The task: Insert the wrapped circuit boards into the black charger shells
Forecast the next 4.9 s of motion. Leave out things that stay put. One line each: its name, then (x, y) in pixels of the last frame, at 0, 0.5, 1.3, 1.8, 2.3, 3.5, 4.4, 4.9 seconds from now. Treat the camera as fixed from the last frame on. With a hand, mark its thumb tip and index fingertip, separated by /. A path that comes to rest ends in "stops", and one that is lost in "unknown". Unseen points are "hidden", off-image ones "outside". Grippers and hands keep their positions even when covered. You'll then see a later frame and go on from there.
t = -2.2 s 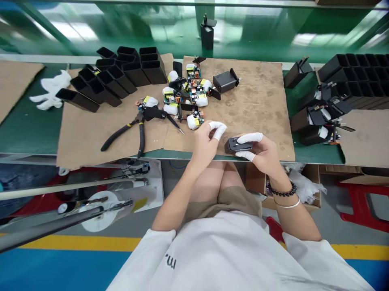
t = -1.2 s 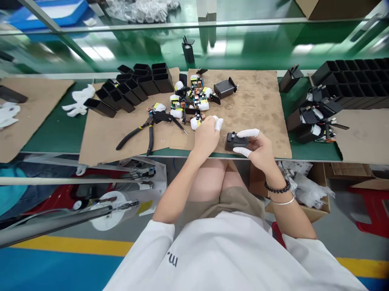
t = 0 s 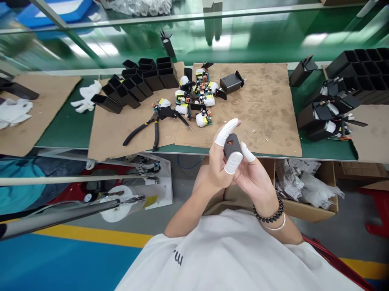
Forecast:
black charger with board inserted: (233, 148) (238, 149) (249, 130) (253, 130) (254, 126) (252, 140) (233, 148) (232, 146)
left hand: (236, 151)/(235, 120) (265, 160)/(227, 111) (247, 126)/(252, 119) (243, 123)/(245, 116) (226, 116)/(226, 111) (277, 152)/(255, 119) (213, 133)/(228, 128) (215, 137)/(222, 126)
right hand: (238, 142)/(226, 144) (244, 147)/(229, 149) (252, 135)/(249, 128) (250, 136)/(250, 129) (253, 130)/(252, 123) (256, 139)/(239, 140) (250, 143)/(247, 144) (241, 158)/(241, 132)

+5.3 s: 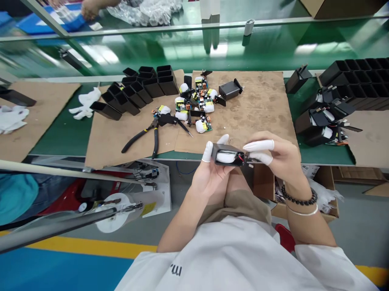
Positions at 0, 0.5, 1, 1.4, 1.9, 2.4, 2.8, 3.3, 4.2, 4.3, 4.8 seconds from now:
black charger with board inserted: (230, 155) (234, 138) (242, 42) (217, 37) stops
black charger shell: (168, 85) (168, 85) (168, 85) (168, 85) (166, 114) (219, 183) (238, 199) (230, 192) (225, 189) stops
white-wrapped circuit board: (202, 95) (202, 95) (202, 95) (202, 95) (202, 95) (202, 95) (202, 95) (202, 95) hidden hidden (223, 99)
left hand: (211, 139)/(228, 137) (232, 126)/(236, 136) (169, 101)/(171, 103) (148, 128)/(159, 139) (172, 155)/(137, 124) (234, 205)/(226, 167) (252, 229)/(248, 184) (242, 219)/(239, 178) (240, 210)/(234, 179) stops
right hand: (249, 150)/(242, 146) (237, 146)/(225, 118) (238, 54)/(246, 29) (194, 60)/(184, 43) (177, 103)/(144, 83) (220, 91)/(209, 86) (213, 93)/(207, 90) (215, 92)/(206, 86) (196, 94)/(200, 85) (198, 92)/(203, 83) (233, 102)/(221, 88)

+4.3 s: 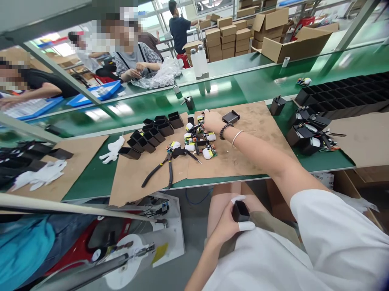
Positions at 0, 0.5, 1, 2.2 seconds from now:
black charger shell: (240, 212) (240, 214) (229, 180) (239, 189)
white-wrapped circuit board: hidden (222, 129) (230, 131) (260, 185)
left hand: (258, 232)/(246, 199) (258, 232)/(246, 201) (253, 197)/(230, 163) (270, 208)/(251, 167)
right hand: (201, 127)/(204, 120) (230, 130)/(218, 121) (231, 137)/(224, 122) (254, 207)/(247, 150)

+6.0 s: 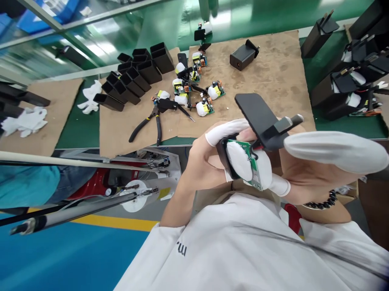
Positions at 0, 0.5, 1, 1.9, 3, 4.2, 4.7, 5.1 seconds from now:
black charger shell: (227, 155) (225, 151) (168, 114) (179, 113) (256, 127) (270, 103) (275, 108) (256, 116)
white-wrapped circuit board: hidden hidden (183, 115) (190, 114) (260, 127) (277, 108) (281, 114) (269, 117)
left hand: (263, 188)/(247, 127) (261, 180)/(241, 123) (206, 127)/(188, 109) (211, 119)/(195, 107) (266, 135)/(256, 111) (221, 140)/(206, 120) (213, 136)/(207, 125) (257, 127)/(244, 101)

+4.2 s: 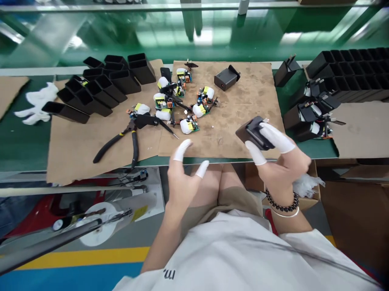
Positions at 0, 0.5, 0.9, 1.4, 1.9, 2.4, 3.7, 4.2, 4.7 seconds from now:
black charger shell: (252, 134) (256, 138) (241, 144) (245, 146) (241, 148) (245, 153) (218, 29) (106, 54) (106, 54)
white-wrapped circuit board: (258, 136) (262, 141) (251, 143) (240, 145) (243, 141) hidden hidden hidden hidden
black charger shell: (143, 72) (143, 72) (143, 72) (143, 72) (143, 72) (143, 72) (143, 72) (143, 72) (166, 53)
black charger shell: (137, 59) (137, 59) (137, 59) (137, 59) (137, 59) (137, 59) (137, 59) (137, 59) (161, 30)
left hand: (206, 162)/(192, 142) (199, 159)/(193, 148) (241, 151)/(229, 125) (241, 127)/(237, 131) (250, 165)/(232, 127) (261, 172)/(235, 135) (217, 156)/(218, 137) (220, 155)/(223, 142) (216, 153)/(219, 143)
right hand: (240, 148)/(242, 134) (238, 147)/(238, 137) (237, 156)/(242, 136) (239, 155)/(245, 136) (242, 158)/(258, 131) (246, 155)/(246, 150) (228, 37)/(234, 24) (173, 68)/(153, 30) (170, 68)/(161, 29)

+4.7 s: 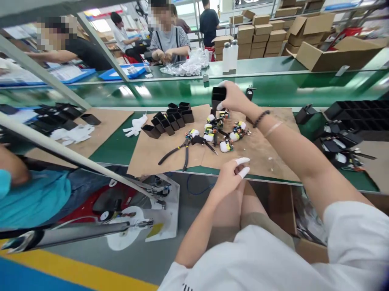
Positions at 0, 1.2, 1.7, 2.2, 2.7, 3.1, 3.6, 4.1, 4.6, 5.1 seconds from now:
white-wrapped circuit board: (235, 136) (235, 136) (235, 136) (235, 137) (270, 162) (280, 183) (284, 189) (278, 188) (276, 191) (278, 191)
black charger shell: (218, 102) (248, 164) (253, 200) (251, 187) (248, 172) (254, 181) (257, 185) (254, 184) stops
black charger shell: (219, 91) (279, 131) stops
left hand: (248, 170)/(251, 162) (260, 183)/(243, 152) (259, 216)/(249, 187) unknown
right hand: (219, 110)/(219, 91) (246, 181)/(244, 159) (247, 147)/(239, 140) (237, 141)/(233, 136) (266, 178)/(266, 152) (277, 196)/(279, 166) (281, 200)/(281, 173) (277, 196)/(275, 172) (275, 198)/(273, 181) (277, 196)/(275, 183)

